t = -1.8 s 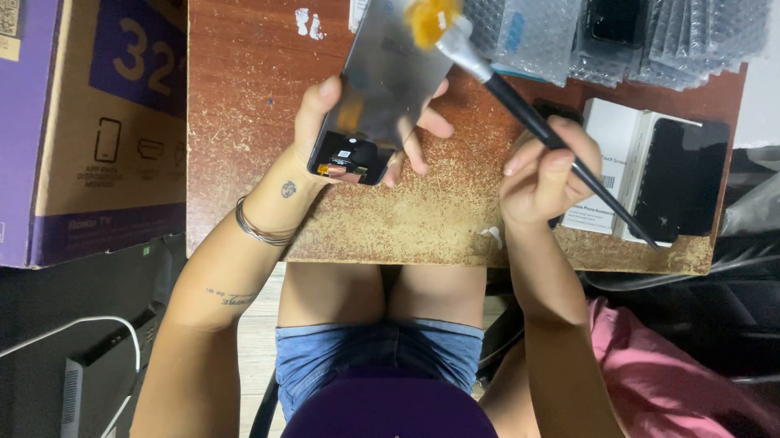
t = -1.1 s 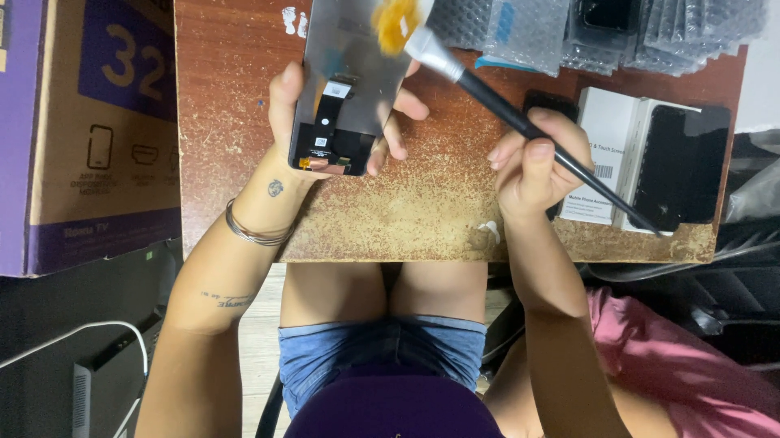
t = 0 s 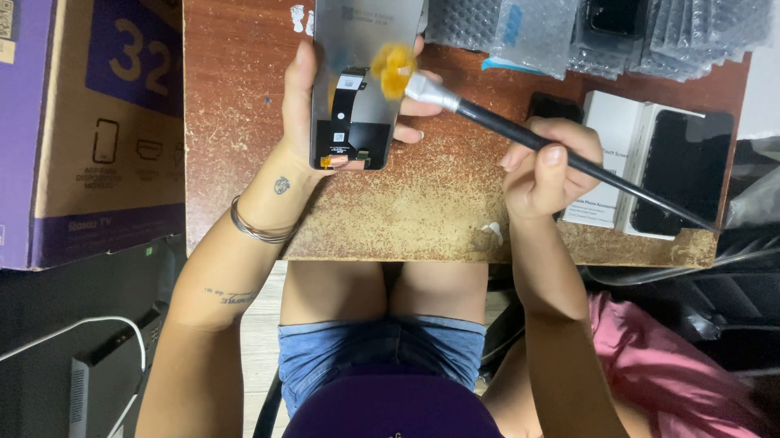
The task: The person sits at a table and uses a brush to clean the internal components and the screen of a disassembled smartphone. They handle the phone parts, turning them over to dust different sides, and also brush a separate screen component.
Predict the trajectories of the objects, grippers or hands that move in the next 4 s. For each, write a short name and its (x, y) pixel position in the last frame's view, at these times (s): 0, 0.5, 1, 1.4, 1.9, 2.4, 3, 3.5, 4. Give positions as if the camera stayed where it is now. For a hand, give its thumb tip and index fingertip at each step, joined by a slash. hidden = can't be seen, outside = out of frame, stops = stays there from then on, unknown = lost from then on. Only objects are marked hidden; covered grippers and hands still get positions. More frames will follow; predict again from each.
long black brush with yellow bristles: (530, 140) (525, 156) (519, 149) (520, 127) (480, 159) (479, 168) (510, 168) (482, 170) (495, 158)
phone screen panel with grey back and flex cable: (363, 67) (363, 67) (374, 74) (366, 73) (370, 76) (356, 73) (376, 77) (395, 85) (400, 88)
left hand: (300, 48)/(421, 48) (301, 46)/(420, 49) (317, 52)/(427, 62) (305, 59)/(424, 72) (295, 66)/(426, 65) (282, 44)/(415, 47) (307, 59)/(431, 70) (340, 59)/(444, 97) (346, 60)/(443, 102)
right hand: (555, 150)/(545, 134) (540, 162)/(533, 143) (527, 158)/(523, 134) (543, 155)/(543, 130) (479, 167)/(463, 144) (476, 180)/(464, 155) (482, 173)/(481, 156) (486, 187)/(485, 158) (501, 180)/(500, 151)

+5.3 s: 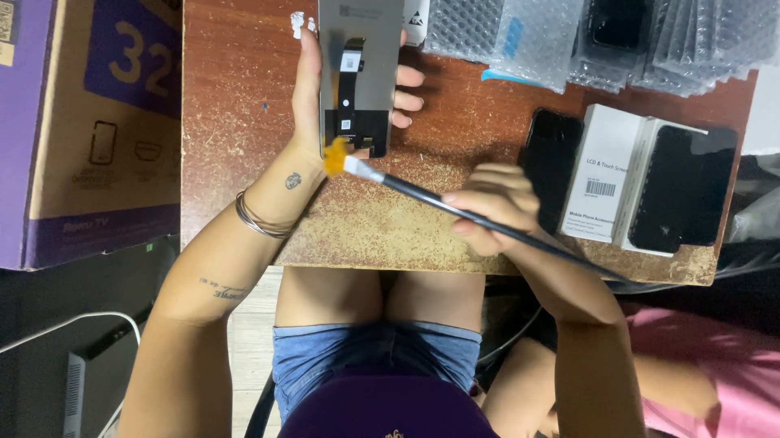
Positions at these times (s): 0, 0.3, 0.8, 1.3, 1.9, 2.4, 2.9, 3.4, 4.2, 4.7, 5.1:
long black brush with yellow bristles: (475, 218) (505, 216) (494, 168) (535, 156) (569, 178) (567, 173) (536, 165) (512, 148) (504, 157) (533, 190) (563, 178)
phone screen panel with grey back and flex cable: (360, 63) (361, 66) (395, 90) (361, 79) (380, 97) (386, 110) (386, 111) (396, 121) (395, 118) (372, 92) (367, 90)
left hand: (300, 38)/(407, 40) (302, 36)/(408, 42) (344, 62)/(443, 90) (341, 74)/(402, 53) (313, 26)/(417, 57) (352, 45)/(428, 73) (349, 44)/(425, 75) (356, 47)/(435, 93) (345, 43)/(430, 98) (308, 30)/(413, 68) (304, 29)/(408, 65)
right hand: (457, 227)/(444, 196) (481, 215)/(472, 188) (498, 183)/(501, 159) (544, 178)/(549, 148) (555, 165)/(536, 161) (553, 164)/(535, 151) (532, 165)/(520, 145) (510, 157)/(502, 132) (493, 167)/(485, 148) (487, 187)/(471, 176) (532, 168)/(511, 154)

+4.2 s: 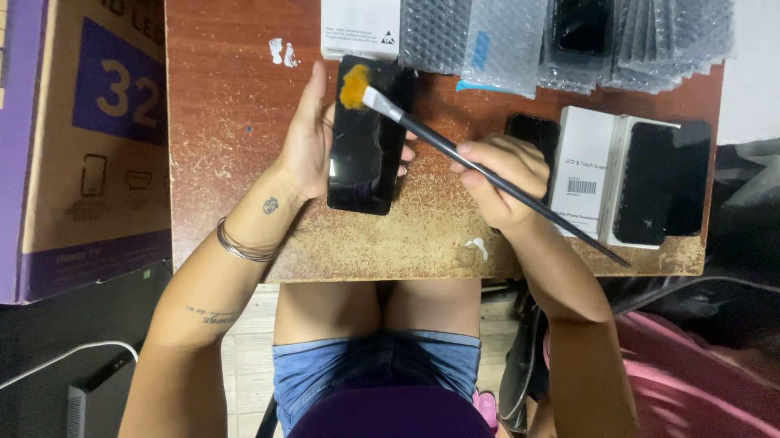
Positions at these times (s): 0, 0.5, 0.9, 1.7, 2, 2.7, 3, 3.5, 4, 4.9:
long black brush with yellow bristles: (475, 165) (506, 195) (533, 182) (509, 185) (550, 162) (452, 129) (462, 125) (428, 174) (432, 196) (431, 216)
phone screen panel with grey back and flex cable: (370, 135) (346, 112) (342, 111) (367, 129) (366, 136) (351, 116) (367, 122) (396, 195) (373, 199) (298, 106)
left hand: (317, 68)/(403, 114) (281, 59)/(385, 87) (277, 58)/(380, 84) (319, 70)/(400, 98) (316, 84)/(402, 101) (303, 118)/(361, 54) (320, 140)/(367, 63) (353, 256)/(358, 214) (347, 279)/(426, 157) (240, 126)/(341, 109)
right hand: (465, 176)/(457, 158) (462, 195)/(447, 186) (502, 174)/(483, 162) (482, 178)/(467, 166) (546, 156)/(535, 136) (397, 240)/(454, 129) (401, 214)/(464, 127) (514, 273)/(438, 154) (465, 236)/(453, 205) (419, 241)/(421, 222)

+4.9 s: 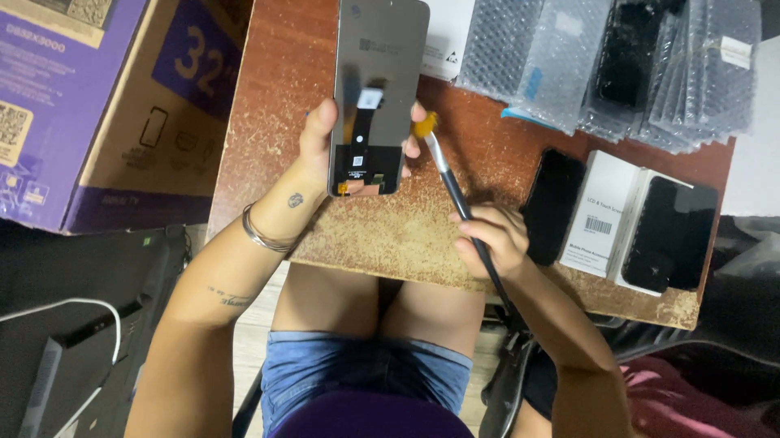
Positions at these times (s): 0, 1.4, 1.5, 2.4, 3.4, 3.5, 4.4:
long black brush with yellow bristles: (469, 221) (437, 202) (437, 203) hidden (500, 206) (518, 200) (464, 233)
phone screen panel with grey back and flex cable: (375, 97) (409, 143) (408, 145) (398, 124) (394, 111) (398, 100) (400, 124)
left hand: (322, 104)/(410, 108) (372, 166)/(427, 136) (368, 157)/(427, 131) (341, 119)/(442, 131) (386, 179)/(410, 85) (389, 196)/(401, 84) (332, 159)/(428, 130)
right hand: (454, 242)/(459, 225) (440, 218)/(433, 211) (424, 227)/(429, 208) (447, 196)/(435, 187) (497, 215)/(517, 205) (515, 206)/(530, 197) (458, 232)/(449, 231)

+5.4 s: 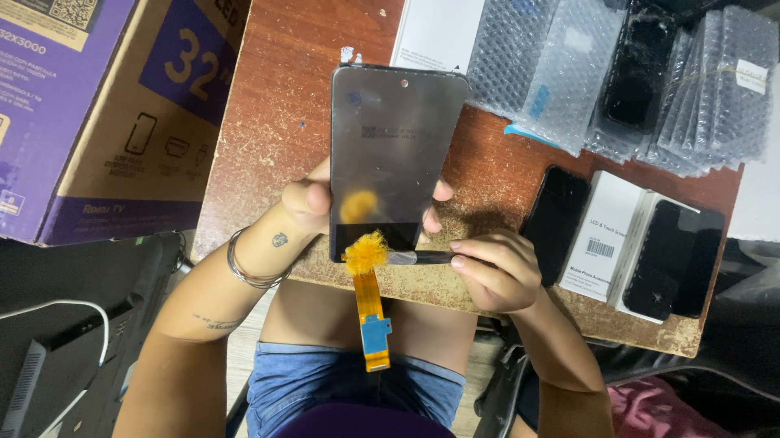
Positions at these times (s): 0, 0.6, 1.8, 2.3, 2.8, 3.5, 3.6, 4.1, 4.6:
long black brush with yellow bristles: (463, 258) (461, 255) (535, 239) (453, 222) (468, 225) stops
phone screen panel with grey back and flex cable: (390, 164) (375, 168) (401, 173) (352, 130) (383, 131) (427, 149) (424, 147) (437, 158) (491, 166)
left hand: (307, 200)/(426, 159) (321, 219)/(438, 138) (370, 106)/(449, 161) (276, 80)/(384, 88) (332, 99)/(437, 107) (377, 115)/(437, 123) (389, 123)/(418, 127) (403, 139)/(423, 155) (403, 147)/(441, 131)
right hand: (456, 252)/(449, 262) (457, 248)/(447, 259) (542, 254)/(523, 227) (463, 243)/(458, 202) (361, 193)/(438, 133) (404, 203)/(492, 173) (409, 202)/(494, 174) (402, 209)/(489, 174) (450, 209)/(533, 172)

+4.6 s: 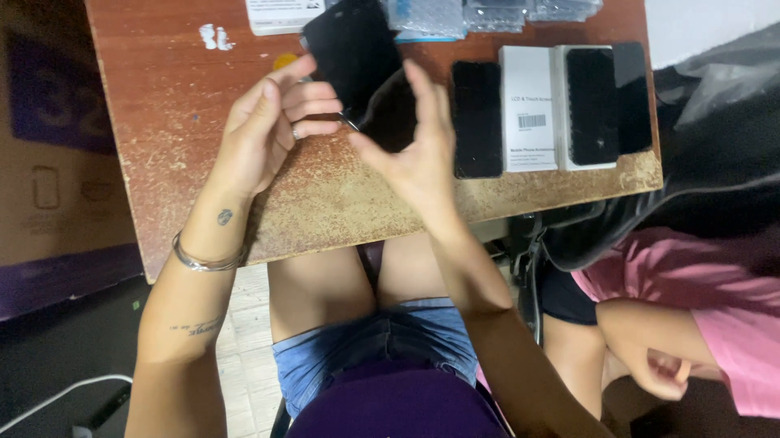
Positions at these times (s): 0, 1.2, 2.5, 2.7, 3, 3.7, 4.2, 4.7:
long black brush with yellow bristles: (363, 125) (363, 125) (363, 125) (363, 125) (363, 125) (372, 139) (420, 94) (387, 121)
phone screen panel with grey back and flex cable: (366, 73) (638, 92) (631, 95) stops
phone screen assembly with silver frame and orange ribbon: outside outside outside outside outside (225, 68) (251, 74) (275, 72)
left hand: (272, 88)/(312, 63) (314, 102)/(332, 83) (337, 114)/(343, 117) (344, 129)/(346, 137) (341, 120)/(345, 125) (197, 67)/(283, 37) (258, 95)/(309, 62) (313, 111)/(295, 38)
right hand: (356, 135)/(410, 64) (621, 107)/(637, 88) outside outside outside (347, 142)/(367, 121) (399, 108)/(398, 66) (375, 138)/(361, 97)

